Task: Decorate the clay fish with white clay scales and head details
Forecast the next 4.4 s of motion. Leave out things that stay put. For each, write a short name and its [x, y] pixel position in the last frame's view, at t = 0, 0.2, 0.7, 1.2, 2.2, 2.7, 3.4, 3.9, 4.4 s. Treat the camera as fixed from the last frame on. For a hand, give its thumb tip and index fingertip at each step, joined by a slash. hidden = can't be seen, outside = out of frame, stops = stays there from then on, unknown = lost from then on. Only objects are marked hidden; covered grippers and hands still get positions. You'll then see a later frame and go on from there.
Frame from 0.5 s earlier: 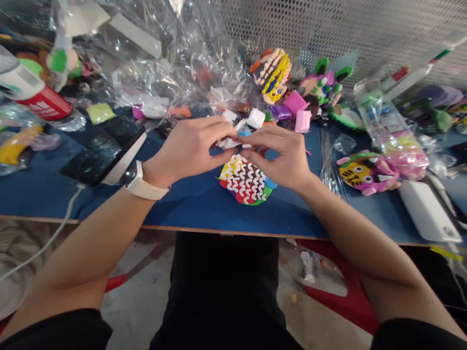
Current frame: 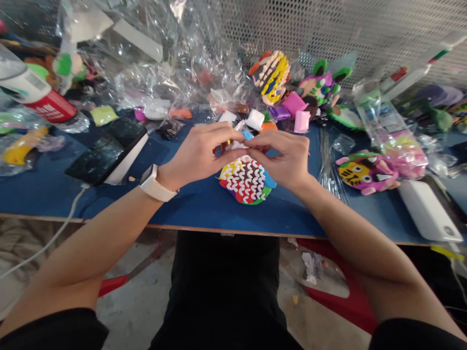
white clay lump: [235, 146] [216, 140] [228, 144] [218, 147] [195, 167] [195, 167] hidden hidden hidden
small white clay scale: hidden [259, 134] [247, 145] [284, 116] [260, 126] [259, 131] hidden hidden hidden
left hand: [246, 152]/[242, 146] [230, 140]/[226, 145] [246, 148]/[240, 146] [227, 149]/[224, 153] unknown
right hand: [245, 149]/[242, 149] [259, 136]/[254, 133] [245, 148]/[240, 142] [277, 125]/[269, 118] [262, 131]/[253, 125] [257, 134]/[254, 133] [262, 127]/[255, 105] [247, 148]/[254, 106] [250, 142]/[256, 110]

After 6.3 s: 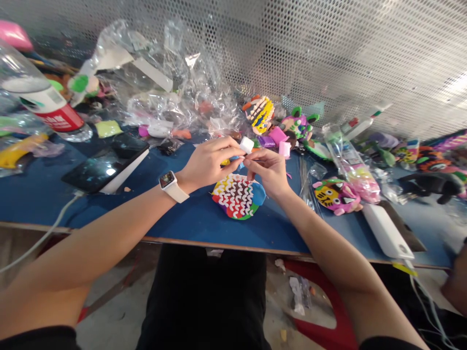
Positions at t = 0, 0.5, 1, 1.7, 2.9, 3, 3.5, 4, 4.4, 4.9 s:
small white clay scale: [243, 157] [244, 158] [242, 158] [245, 155] [255, 172] [255, 182] [255, 202] [254, 206] stops
right hand: [242, 161]/[248, 161] [244, 160]/[248, 162] [242, 162]/[248, 163] [244, 158]/[252, 159] [255, 172]/[252, 170] [258, 183]/[254, 184] [260, 203]/[254, 208] [256, 207]/[255, 213] [255, 205]/[255, 211] [260, 203]/[259, 209]

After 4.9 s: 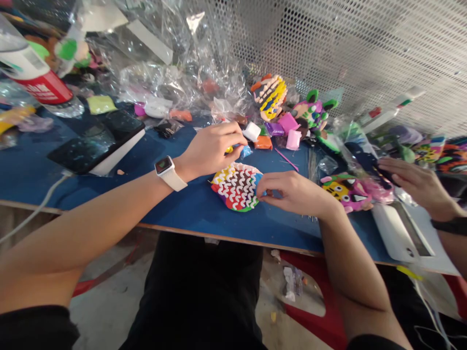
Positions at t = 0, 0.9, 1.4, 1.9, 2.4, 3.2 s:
white clay lump: hidden hidden [195, 169] [238, 152] [244, 147] hidden
left hand: [240, 146]/[246, 147] [235, 147]/[239, 150] [185, 171]/[192, 169] [245, 156]/[250, 138] [251, 153]/[245, 158] [235, 156]/[234, 156]
right hand: [262, 196]/[260, 202] [256, 199]/[253, 205] [253, 189]/[248, 191] [242, 156]/[234, 151] [253, 153]/[250, 150] [253, 151]/[246, 143]

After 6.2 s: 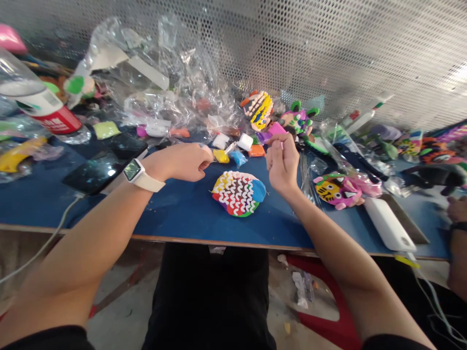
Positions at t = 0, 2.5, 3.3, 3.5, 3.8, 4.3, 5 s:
thin white clay strip: [277, 138] hidden [239, 116] [244, 120] [248, 108] [257, 106] [254, 94]

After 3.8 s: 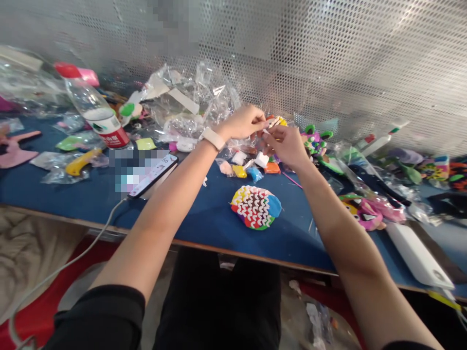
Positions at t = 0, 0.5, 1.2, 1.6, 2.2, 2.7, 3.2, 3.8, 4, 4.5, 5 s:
thin white clay strip: [269, 130] [276, 129] [275, 120] [280, 118] [278, 120] [280, 116] [286, 114] [285, 111] [287, 112] [283, 113] [287, 114]
left hand: [266, 128]/[266, 134] [276, 126]/[270, 131] [276, 121]/[269, 125] [282, 130]/[275, 134] [285, 116]/[278, 122] [284, 122]/[279, 120] [291, 118]/[283, 118] [295, 117]/[285, 114] [298, 117]/[286, 118] [297, 119]/[284, 123] [294, 121]/[283, 122]
right hand: [258, 135]/[263, 138] [264, 129]/[267, 131] [274, 128]/[279, 122] [277, 121]/[282, 121] [277, 119]/[277, 118] [278, 119]/[280, 120] [283, 116]/[281, 114] [286, 113]/[286, 112] [286, 114]/[286, 114] [286, 113]/[286, 115] [283, 119]/[284, 116]

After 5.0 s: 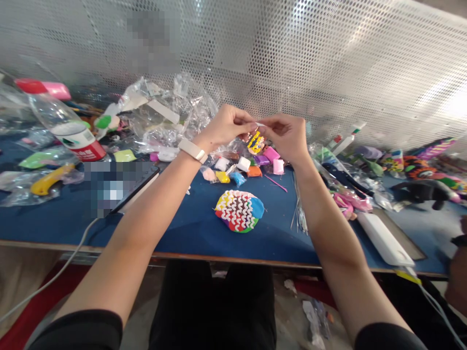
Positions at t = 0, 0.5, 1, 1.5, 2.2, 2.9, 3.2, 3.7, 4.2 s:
left hand: [265, 129]/[257, 130] [263, 131]/[257, 131] [259, 137]/[256, 136] [263, 137]/[254, 144] [256, 128]/[250, 136] [259, 129]/[252, 134] [260, 129]/[253, 133] [260, 130]/[257, 129] [261, 131]/[257, 127]
right hand: [256, 128]/[257, 125] [258, 128]/[260, 125] [258, 129]/[258, 127] [259, 129]/[258, 128] [249, 139]/[255, 125] [249, 138]/[253, 133] [250, 136]/[254, 135] [253, 132]/[255, 137] [256, 129]/[258, 129]

